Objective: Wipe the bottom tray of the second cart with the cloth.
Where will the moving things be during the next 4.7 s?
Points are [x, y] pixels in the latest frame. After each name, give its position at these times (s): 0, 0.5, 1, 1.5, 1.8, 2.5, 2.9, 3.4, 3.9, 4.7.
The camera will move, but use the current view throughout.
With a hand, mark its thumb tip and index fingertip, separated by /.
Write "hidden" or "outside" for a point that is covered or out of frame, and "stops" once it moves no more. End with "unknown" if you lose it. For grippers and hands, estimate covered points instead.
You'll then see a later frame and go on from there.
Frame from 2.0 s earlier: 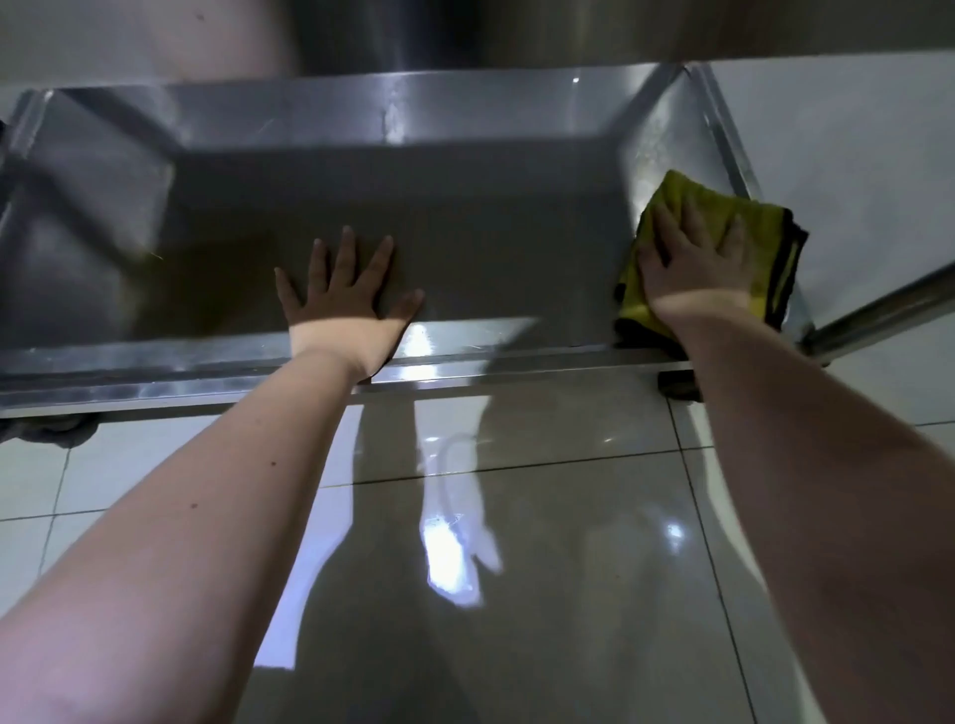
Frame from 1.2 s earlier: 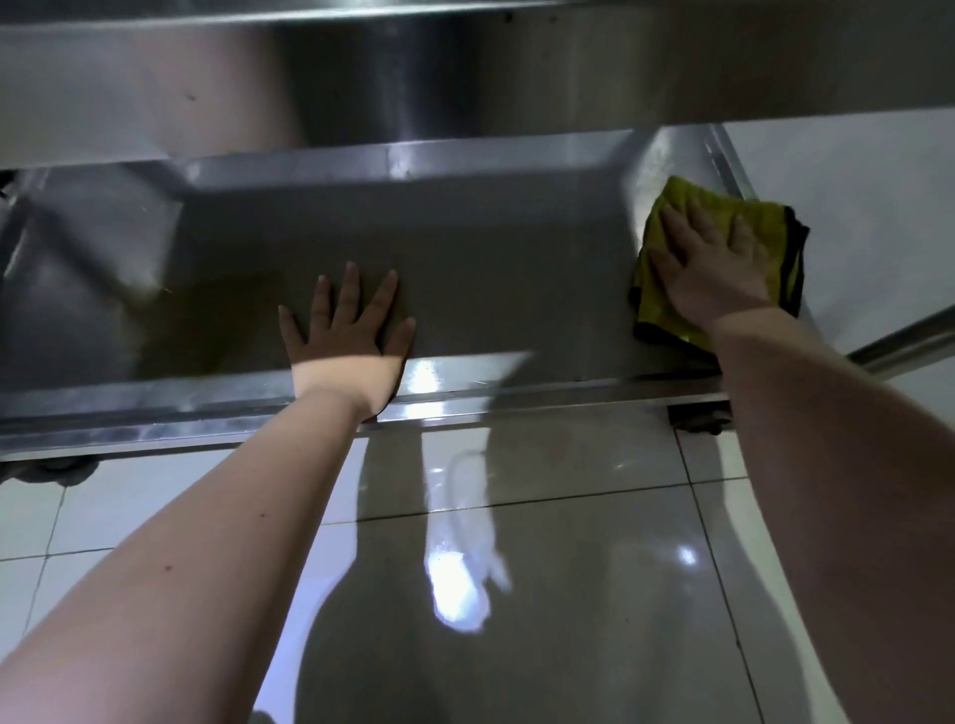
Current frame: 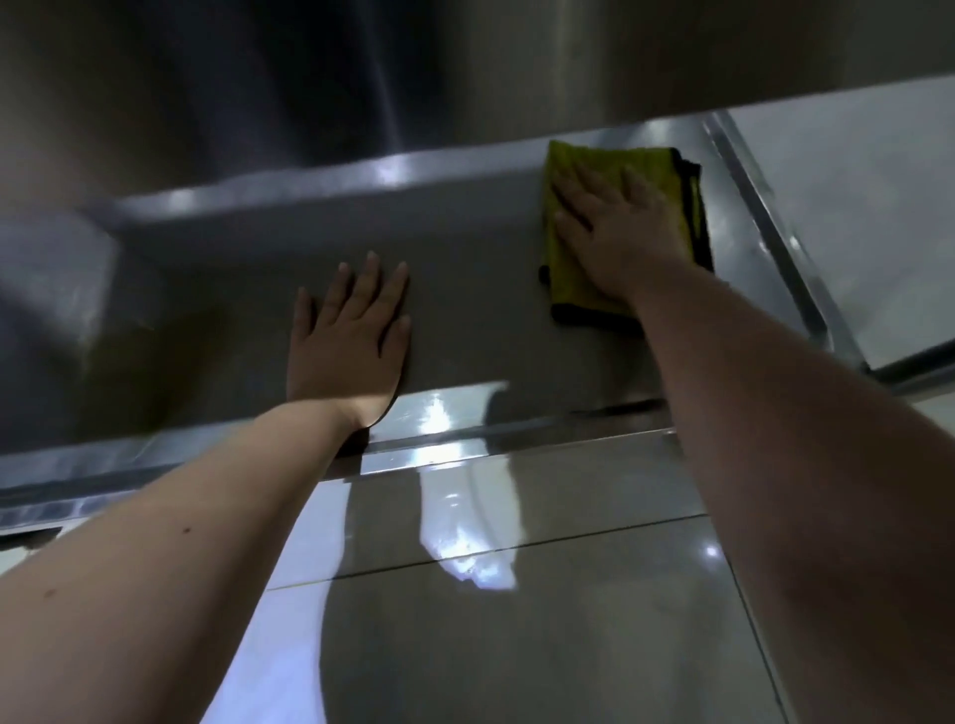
yellow cloth with black trim: [624, 234] [531, 321] [521, 355] [483, 360] [423, 332] [374, 350] [533, 343] [331, 407] [311, 402] [88, 391]
left hand: [398, 313]/[397, 260] [392, 310]/[393, 256] [398, 310]/[396, 256] [227, 345]/[228, 292] [229, 341]/[230, 288] [219, 342]/[218, 287] [216, 351]/[217, 296] [175, 372]/[166, 314] [364, 411]/[372, 344] [145, 380]/[134, 324]
right hand: [558, 213]/[561, 172] [463, 331]/[449, 282] [443, 349]/[445, 293] [408, 352]/[410, 297] [345, 315]/[356, 265] [299, 341]/[318, 294] [467, 330]/[479, 277] [249, 395]/[259, 336] [399, 392]/[408, 332] [292, 387]/[306, 325]

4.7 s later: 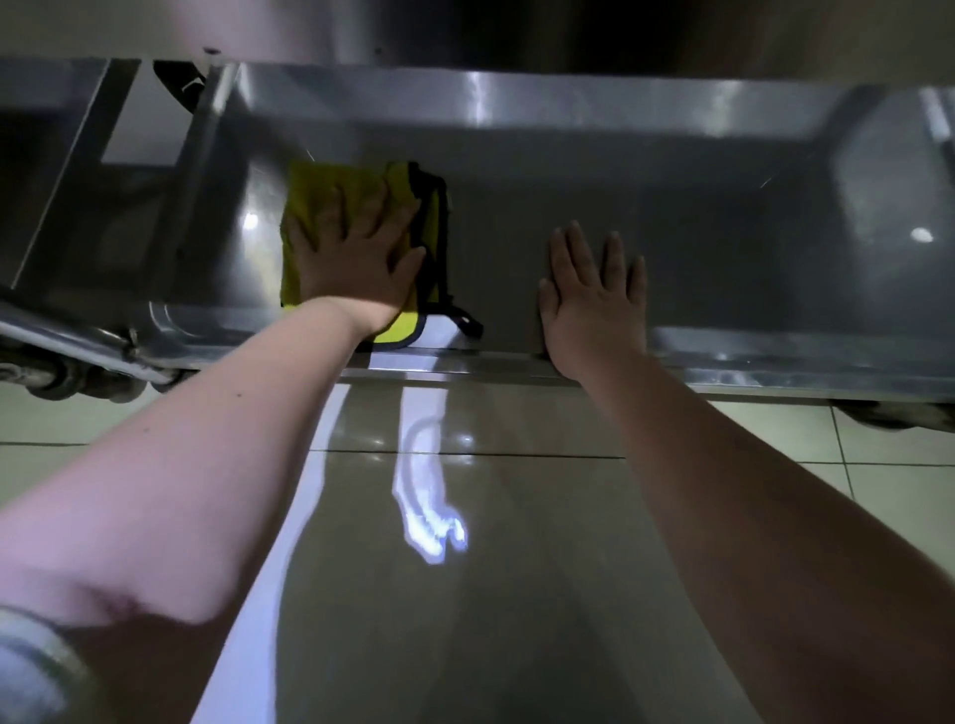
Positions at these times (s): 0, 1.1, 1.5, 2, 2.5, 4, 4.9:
yellow cloth with black trim: [364, 251] [417, 276] [241, 254] [213, 312] [450, 299] [587, 322] [606, 334]
left hand: [415, 250]/[406, 200] [469, 274]/[472, 227] [295, 249]/[284, 204] [268, 302]/[262, 255] [507, 301]/[502, 251] [484, 304]/[487, 240] [501, 312]/[509, 256]
right hand: [549, 279]/[564, 229] [485, 293]/[493, 241] [483, 290]/[488, 241] [485, 299]/[490, 245] [571, 300]/[577, 250] [533, 300]/[532, 250] [543, 321]/[544, 274]

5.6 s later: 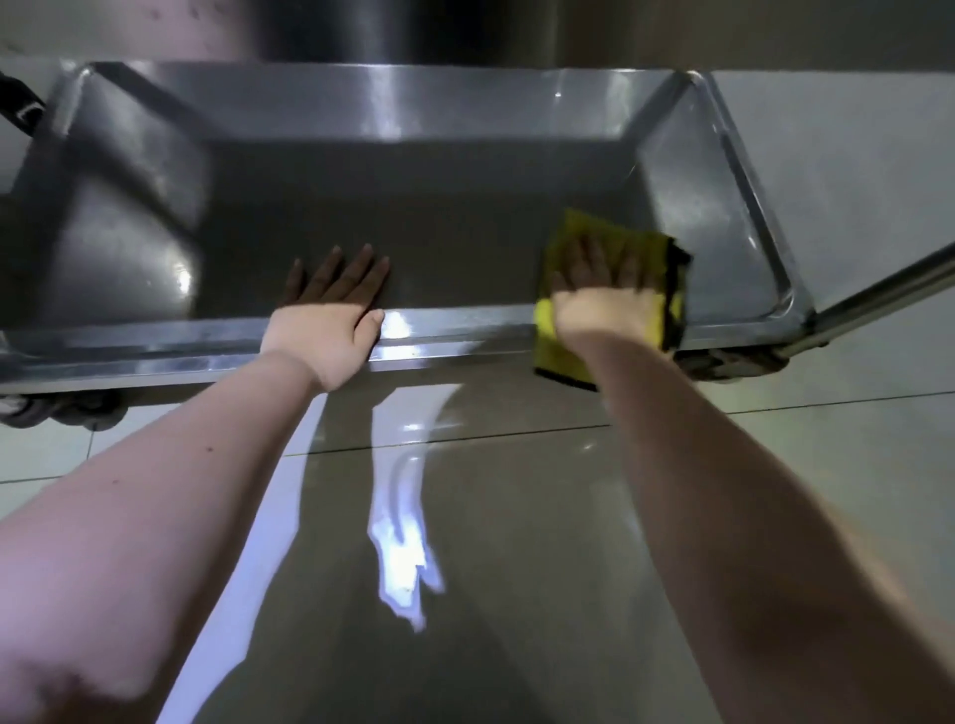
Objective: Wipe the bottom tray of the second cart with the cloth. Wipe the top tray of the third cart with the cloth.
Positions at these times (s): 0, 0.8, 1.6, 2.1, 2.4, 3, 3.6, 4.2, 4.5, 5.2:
yellow cloth with black trim: [612, 300] [586, 318] [462, 338] [129, 418] hidden hidden hidden hidden hidden hidden
left hand: [374, 304]/[381, 255] [382, 316]/[388, 264] [433, 355]/[402, 315] [106, 381]/[125, 394] unknown
right hand: [559, 275]/[574, 237] [538, 303]/[551, 267] [445, 296]/[449, 269] [163, 414]/[165, 346] outside unknown

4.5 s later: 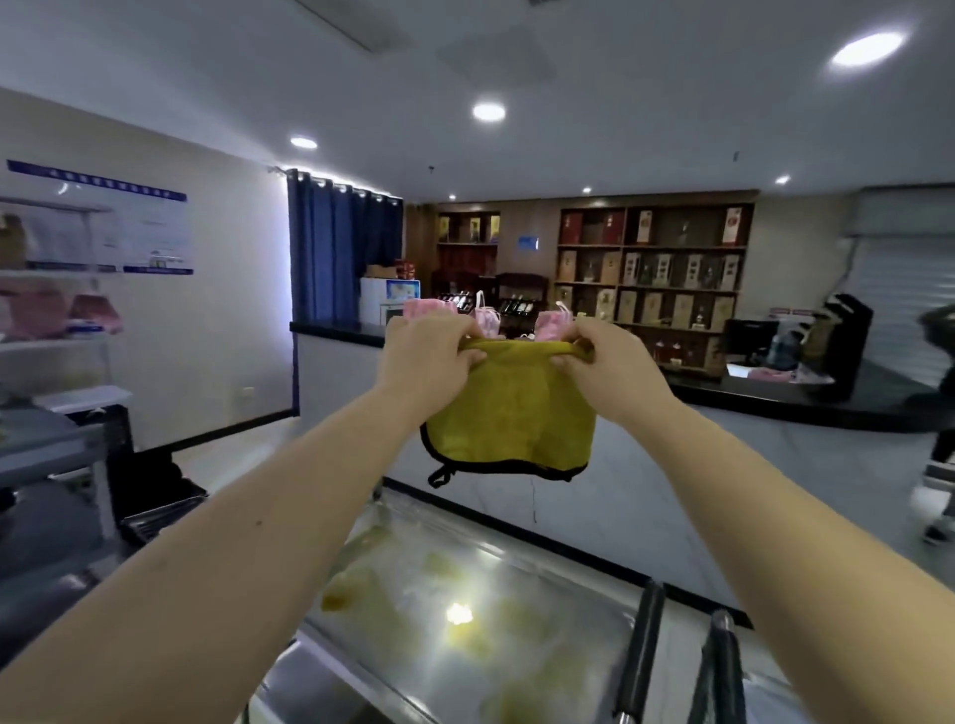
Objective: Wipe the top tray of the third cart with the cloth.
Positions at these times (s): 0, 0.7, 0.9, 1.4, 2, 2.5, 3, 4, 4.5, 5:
yellow cloth with black trim: [510, 408] [491, 485] [479, 539] [470, 683] outside [542, 649] [520, 662] [496, 707] [502, 674] [537, 594]
left hand: [486, 343]/[481, 333] [474, 460]/[476, 457] [469, 515]/[474, 513] [481, 637]/[488, 638] [471, 630]/[486, 613] [476, 623]/[489, 607] [475, 625]/[488, 606] [475, 617]/[489, 604] [487, 586]/[497, 571] [489, 583]/[497, 568]
right hand: [552, 350]/[554, 349] [528, 482]/[520, 472] [511, 545]/[504, 529] [521, 667]/[518, 652] outside/[512, 702] [525, 636]/[549, 625] [507, 650]/[528, 632] [481, 684]/[505, 668] [480, 661]/[505, 651] [515, 583]/[536, 575]

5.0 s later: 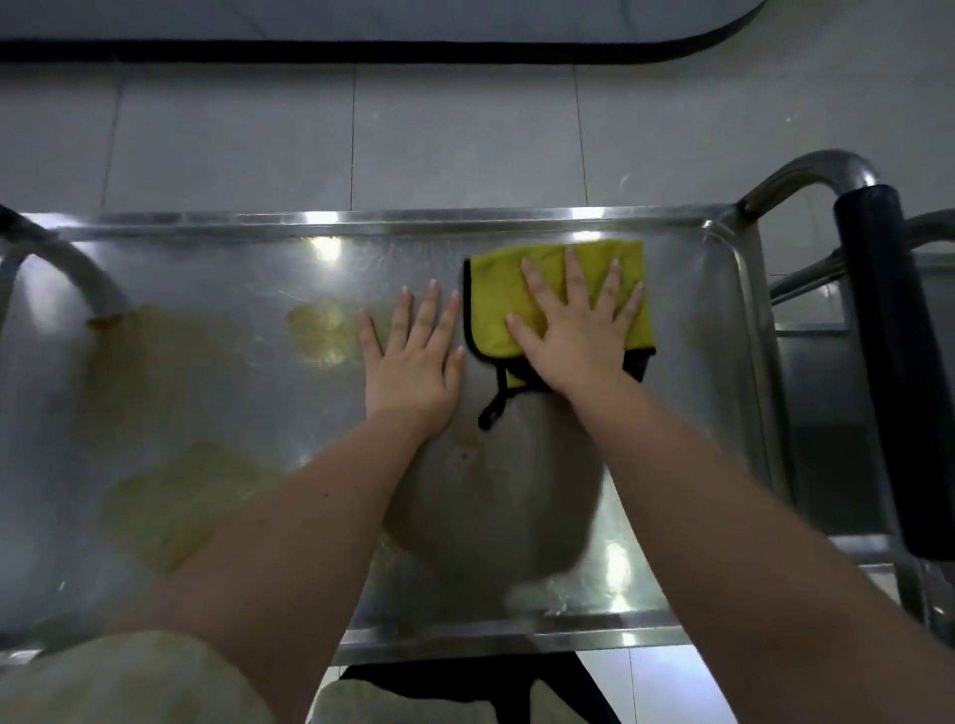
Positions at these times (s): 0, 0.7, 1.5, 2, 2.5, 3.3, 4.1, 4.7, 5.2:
yellow cloth with black trim: [558, 313] [545, 281] [596, 363] [649, 558] [660, 575] [638, 500] [604, 358] [579, 288] [577, 299]
left hand: [455, 343]/[448, 292] [446, 335]/[442, 285] [484, 358]/[469, 300] [495, 368]/[479, 310] [504, 366]/[482, 306] [492, 341]/[482, 290] [450, 335]/[447, 286] [448, 327]/[435, 276] [463, 325]/[450, 275]
right hand: [508, 316]/[530, 263] [497, 273]/[520, 228] [548, 349]/[573, 298] [599, 555]/[618, 492] [607, 562]/[626, 503] [590, 510]/[591, 448] [546, 331]/[593, 281] [513, 280]/[525, 227] [509, 285]/[528, 234]

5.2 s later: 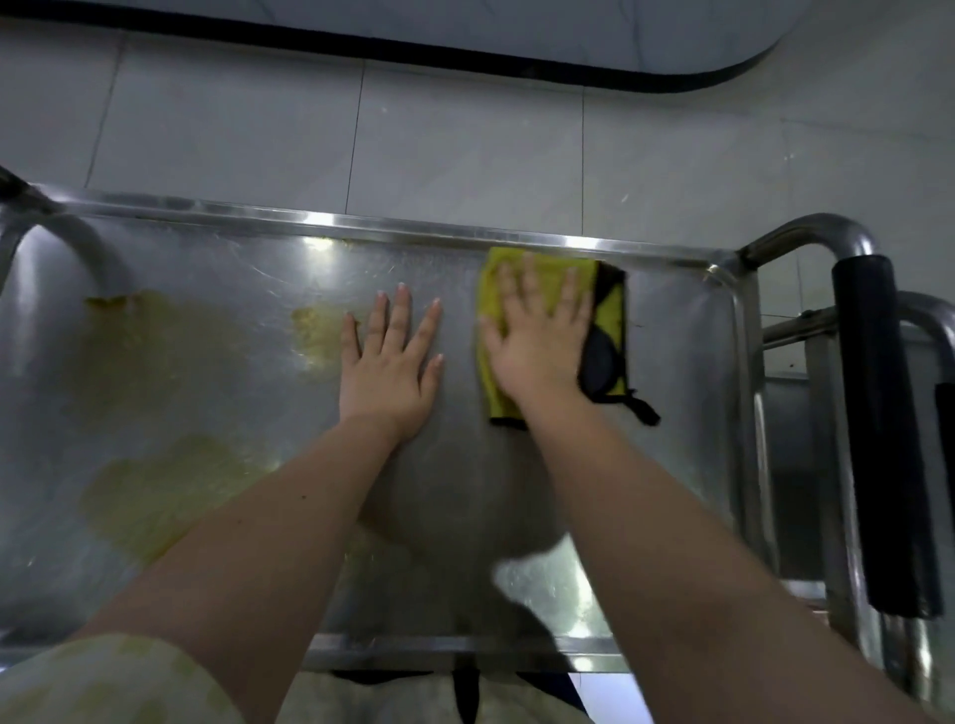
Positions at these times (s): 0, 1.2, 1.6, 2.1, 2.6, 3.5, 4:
yellow cloth with black trim: [552, 337] [726, 445] [526, 472] [549, 510] [734, 576] [700, 610] [478, 566]
left hand: [436, 352]/[429, 300] [446, 353]/[440, 301] [435, 351]/[433, 302] [443, 351]/[440, 302] [466, 377]/[470, 327] [427, 453]/[444, 406] [421, 453]/[442, 405]
right hand: [486, 317]/[510, 268] [674, 406]/[711, 370] [466, 473]/[477, 410] [481, 493]/[511, 434] [684, 527]/[720, 482] [646, 566]/[678, 516] [410, 544]/[438, 485]

